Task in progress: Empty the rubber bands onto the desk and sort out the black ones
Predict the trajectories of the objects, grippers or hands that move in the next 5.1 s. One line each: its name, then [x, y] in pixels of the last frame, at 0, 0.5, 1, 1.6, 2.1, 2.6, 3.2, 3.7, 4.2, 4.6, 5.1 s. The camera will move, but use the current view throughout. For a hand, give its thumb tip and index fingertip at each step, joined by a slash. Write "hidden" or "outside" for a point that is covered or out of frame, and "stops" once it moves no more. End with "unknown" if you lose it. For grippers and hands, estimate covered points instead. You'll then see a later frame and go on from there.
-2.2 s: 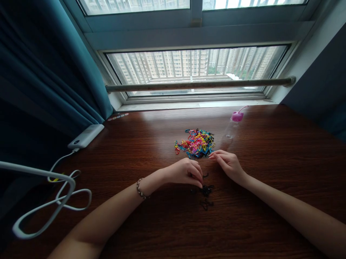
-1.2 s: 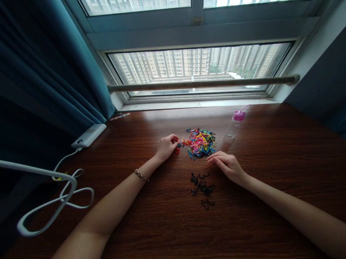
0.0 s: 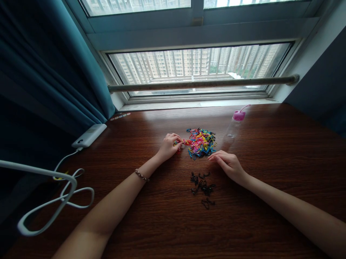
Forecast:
left hand: [182, 143]/[182, 145] [199, 170]/[202, 170] [190, 152]/[195, 145] [192, 157]/[196, 156] [189, 150]/[190, 151] [189, 156]/[196, 155] [192, 153]/[194, 153] [196, 156]/[198, 156] [202, 176]/[204, 177] [192, 152]/[194, 151] [192, 152]/[195, 152]
right hand: [216, 158]/[210, 162] [211, 162]/[204, 158] [217, 152]/[211, 145] [213, 161]/[205, 157] [210, 179]/[205, 176] [212, 162]/[208, 163] [215, 156]/[210, 156] [213, 156]/[208, 149] [218, 151]/[214, 147] [217, 153]/[217, 151] [218, 149]/[217, 148]

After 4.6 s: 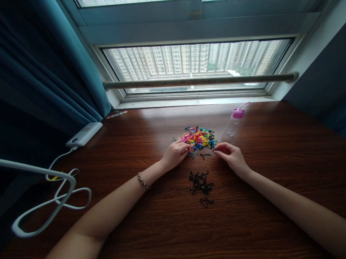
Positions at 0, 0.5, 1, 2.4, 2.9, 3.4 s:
left hand: [190, 150]/[193, 150] [191, 151]/[193, 150] [190, 150]/[192, 146] [190, 150]/[191, 150] [195, 156]/[196, 157] [200, 168]/[200, 169]
right hand: [215, 152]/[215, 149] [216, 147]/[216, 146] [206, 179]/[201, 175] [219, 150]/[214, 154] [217, 149]/[212, 146] [214, 152]/[208, 151]

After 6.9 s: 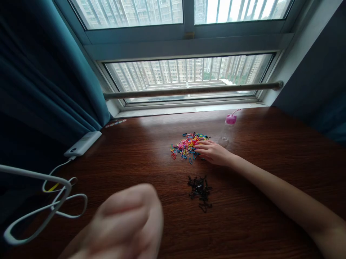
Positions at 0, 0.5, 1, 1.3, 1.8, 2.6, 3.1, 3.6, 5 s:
right hand: [202, 156]/[195, 153] [204, 155]/[198, 153] [205, 152]/[202, 153] [210, 143]/[206, 145] [204, 147]/[200, 136] [201, 151]/[196, 145] [202, 150]/[198, 149] [200, 154]/[195, 148] [206, 146]/[199, 144]

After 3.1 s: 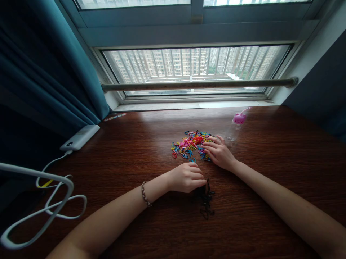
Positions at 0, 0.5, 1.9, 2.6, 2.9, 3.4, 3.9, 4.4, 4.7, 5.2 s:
pile of multicolored rubber bands: [192, 145] [192, 145] [197, 145] stops
left hand: [202, 184]/[206, 184] [203, 185]/[205, 185] [184, 152]/[188, 147] [180, 145]/[184, 142] [185, 155]/[191, 151] [189, 163]/[195, 160] [190, 160]/[198, 155] [195, 164]/[200, 148] [193, 160]/[196, 148] [188, 156]/[193, 153]
right hand: [205, 151]/[201, 149] [203, 155]/[198, 148] [210, 146]/[203, 144] [206, 176]/[203, 173] [209, 162]/[207, 160] [210, 161]/[209, 153] [204, 164]/[205, 161] [196, 168]/[190, 159] [202, 162]/[195, 163] [211, 149]/[210, 149]

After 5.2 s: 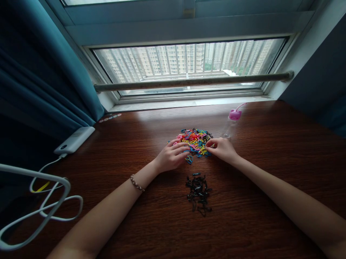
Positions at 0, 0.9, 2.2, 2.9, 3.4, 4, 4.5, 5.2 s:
left hand: [184, 155]/[189, 152] [184, 149]/[184, 147] [176, 157]/[175, 158] [196, 191]/[198, 190] [188, 154]/[192, 150] [179, 150]/[185, 151] [177, 146]/[182, 144] [178, 146]/[182, 144]
right hand: [208, 147]/[207, 146] [202, 166]/[200, 166] [207, 141]/[203, 140] [205, 142]/[198, 140] [199, 162]/[197, 166] [201, 149]/[196, 148] [203, 146]/[204, 146] [204, 147]/[204, 146]

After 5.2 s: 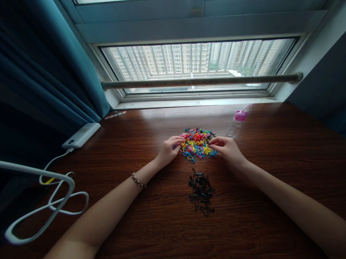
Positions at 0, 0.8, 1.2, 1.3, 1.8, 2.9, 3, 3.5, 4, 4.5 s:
left hand: [182, 145]/[186, 143] [183, 142]/[183, 141] [202, 175]/[204, 175] [202, 175]/[204, 176] [194, 159]/[197, 159] [196, 162]/[203, 152] [196, 162]/[203, 152] [198, 161]/[199, 157] [201, 185]/[195, 184] [190, 158]/[193, 155]
right hand: [208, 147]/[208, 146] [204, 166]/[204, 169] [216, 142]/[214, 141] [214, 143]/[211, 142] [215, 140]/[211, 141] [212, 146]/[206, 146] [212, 146]/[205, 145] [202, 158]/[198, 153] [204, 157]/[203, 157] [206, 148]/[205, 147]

